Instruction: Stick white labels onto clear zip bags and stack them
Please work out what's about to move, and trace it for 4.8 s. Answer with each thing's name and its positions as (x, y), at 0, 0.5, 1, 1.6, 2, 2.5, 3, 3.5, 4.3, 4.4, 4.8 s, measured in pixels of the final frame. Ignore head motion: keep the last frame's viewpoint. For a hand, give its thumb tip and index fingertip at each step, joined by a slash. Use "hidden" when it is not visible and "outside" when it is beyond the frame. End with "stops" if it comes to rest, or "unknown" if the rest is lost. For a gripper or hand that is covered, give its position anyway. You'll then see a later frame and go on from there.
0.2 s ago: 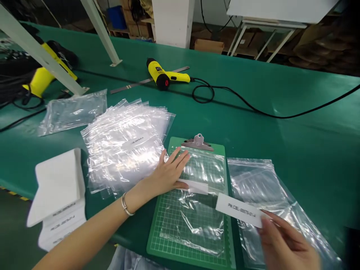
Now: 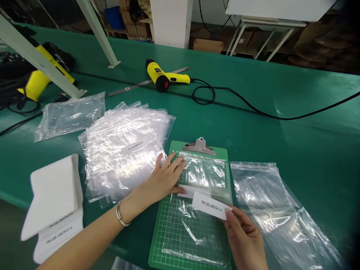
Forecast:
white printed label: (212, 206) (206, 202) (205, 201) (210, 199) (210, 199) (201, 194) (198, 194) stops
clear zip bag: (197, 208) (197, 203) (197, 202) (196, 201) stops
left hand: (184, 191)/(185, 162) (176, 190)/(181, 151) (176, 189)/(181, 152) (173, 195)/(181, 155) (174, 196)/(182, 156) (172, 196)/(181, 155) (171, 198)/(181, 156) stops
right hand: (229, 209)/(228, 206) (221, 204)/(220, 200) (221, 202)/(220, 199) (223, 201)/(224, 199) (222, 202)/(224, 201) (212, 193)/(213, 191) (207, 193)/(208, 191) (206, 192)/(206, 191) (207, 193)/(207, 191) stops

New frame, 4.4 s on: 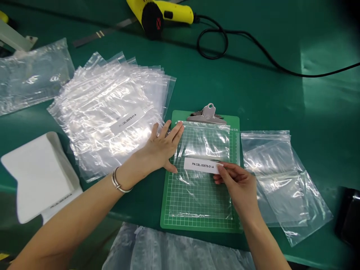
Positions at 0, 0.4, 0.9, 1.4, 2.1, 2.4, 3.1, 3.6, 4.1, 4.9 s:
folded white label backing strip: (41, 178) (41, 178) (41, 178) (41, 178) (41, 178) (41, 178) (41, 178) (41, 178) (41, 178) (49, 207)
white printed label: (203, 165) (204, 166) (203, 166) (199, 164) (203, 165) (203, 164) (199, 167) (160, 155) (112, 139) (112, 139)
clear zip bag: (202, 170) (202, 169) (202, 169) (202, 174) (199, 175) (196, 174) (197, 181) (116, 146) (116, 150) (116, 150)
white printed label: hidden hidden hidden hidden hidden hidden hidden hidden (35, 268) (27, 269)
left hand: (174, 170)/(184, 128) (174, 170)/(184, 127) (176, 169)/(185, 126) (184, 171)/(188, 129) (193, 191)/(202, 167) (195, 191)/(202, 168) (196, 144)/(192, 140) (82, 95)/(73, 86) (10, 248)/(10, 240) (48, 250)/(61, 244)
right hand: (217, 166)/(217, 163) (217, 167)/(217, 164) (216, 165)/(216, 163) (217, 163)/(214, 163) (230, 168)/(231, 153) (223, 176)/(229, 154) (223, 187)/(231, 169) unknown

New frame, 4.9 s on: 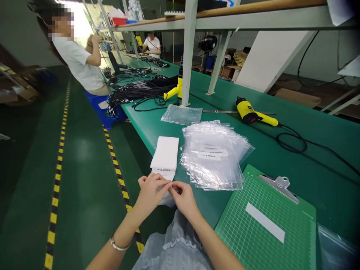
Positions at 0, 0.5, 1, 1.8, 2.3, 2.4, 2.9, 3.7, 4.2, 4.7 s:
folded white label backing strip: (165, 165) (164, 166) (166, 166) (168, 159) (169, 155) stops
clear zip bag: (213, 161) (213, 161) (213, 161) (213, 161) (213, 161) (213, 161) (213, 161) (237, 204) (221, 212) (203, 161)
white printed label: (161, 182) (157, 167) (156, 171) outside hidden hidden outside outside outside (300, 263)
clear zip bag: (340, 251) (340, 251) (340, 251) outside outside outside (315, 237) (340, 243) (273, 234) (273, 234)
left hand: (170, 182)/(172, 184) (153, 164)/(154, 166) (159, 166)/(161, 166) outside outside outside/(358, 269) (299, 202)/(284, 201) (326, 192)/(329, 194) (243, 202)/(242, 174) (218, 146)/(221, 141)
right hand: (169, 186)/(164, 188) (172, 185)/(171, 184) (182, 185)/(179, 178) unknown

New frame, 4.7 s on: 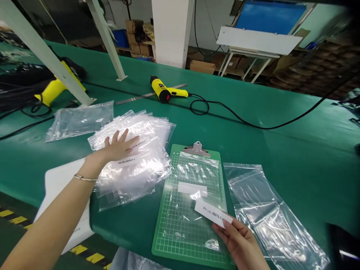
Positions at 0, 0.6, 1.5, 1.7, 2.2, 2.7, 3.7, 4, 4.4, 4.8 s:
white printed label: (127, 161) (124, 171) stops
clear zip bag: (127, 171) (125, 180) stops
white printed label: (214, 214) (212, 214) (213, 218) (213, 218) (232, 217) (214, 206) (197, 193) stops
clear zip bag: (194, 199) (192, 188) (193, 193) stops
left hand: (132, 146)/(137, 137) (180, 188)/(181, 154) (180, 186)/(182, 154) (179, 186)/(182, 155) (179, 184)/(182, 156) (177, 189)/(182, 157) stops
right hand: (225, 218)/(221, 211) (223, 214)/(218, 207) (222, 217)/(219, 208) (223, 217)/(218, 210) (236, 213)/(233, 209) (216, 200)/(214, 198) (199, 186)/(198, 185) stops

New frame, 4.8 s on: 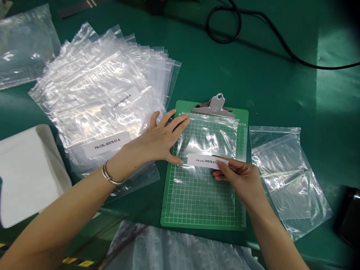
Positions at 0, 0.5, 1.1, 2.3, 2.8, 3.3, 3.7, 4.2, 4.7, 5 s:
folded white label backing strip: (29, 173) (29, 173) (29, 173) (29, 173) (29, 173) (29, 173) (40, 198) (35, 183) (57, 173) (45, 184)
white printed label: (207, 161) (205, 158) (202, 157) (209, 164) (117, 99) (120, 108) stops
clear zip bag: (205, 163) (202, 167) (201, 166) (206, 179) (124, 119) (122, 122) stops
white printed label: hidden hidden hidden (60, 216) (60, 216) (60, 216) (35, 225) (38, 220) (40, 215) (42, 212)
left hand: (183, 162)/(192, 120) (203, 180)/(210, 154) (197, 184)/(210, 164) (209, 146)/(209, 142) (69, 79)/(61, 59) outside outside unknown
right hand: (216, 161)/(213, 157) (216, 159)/(210, 155) (253, 159)/(236, 164) (236, 194)/(246, 175) unknown

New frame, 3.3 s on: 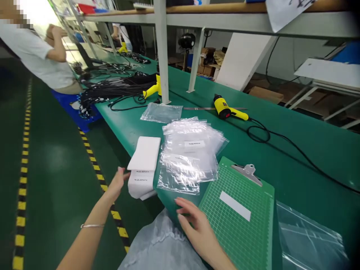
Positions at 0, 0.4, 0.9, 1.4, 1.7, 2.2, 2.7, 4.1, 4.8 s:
folded white label backing strip: (143, 165) (141, 165) (145, 158) (151, 159) (147, 160) (149, 156) (146, 152) stops
white printed label: (141, 181) (137, 175) (140, 173) (144, 171) (146, 171) (111, 141) (215, 191) outside (279, 226)
clear zip bag: (310, 238) (310, 238) (310, 238) (310, 238) (310, 238) (310, 238) (310, 238) (239, 227) (237, 217)
left hand: (122, 165)/(126, 164) (133, 170)/(128, 163) unknown
right hand: (181, 214)/(175, 201) (143, 182)/(140, 185) (146, 180)/(143, 179) (152, 178)/(150, 172) (150, 178)/(145, 175) (153, 174)/(151, 170) (226, 193)/(216, 189) outside (301, 239)/(291, 226)

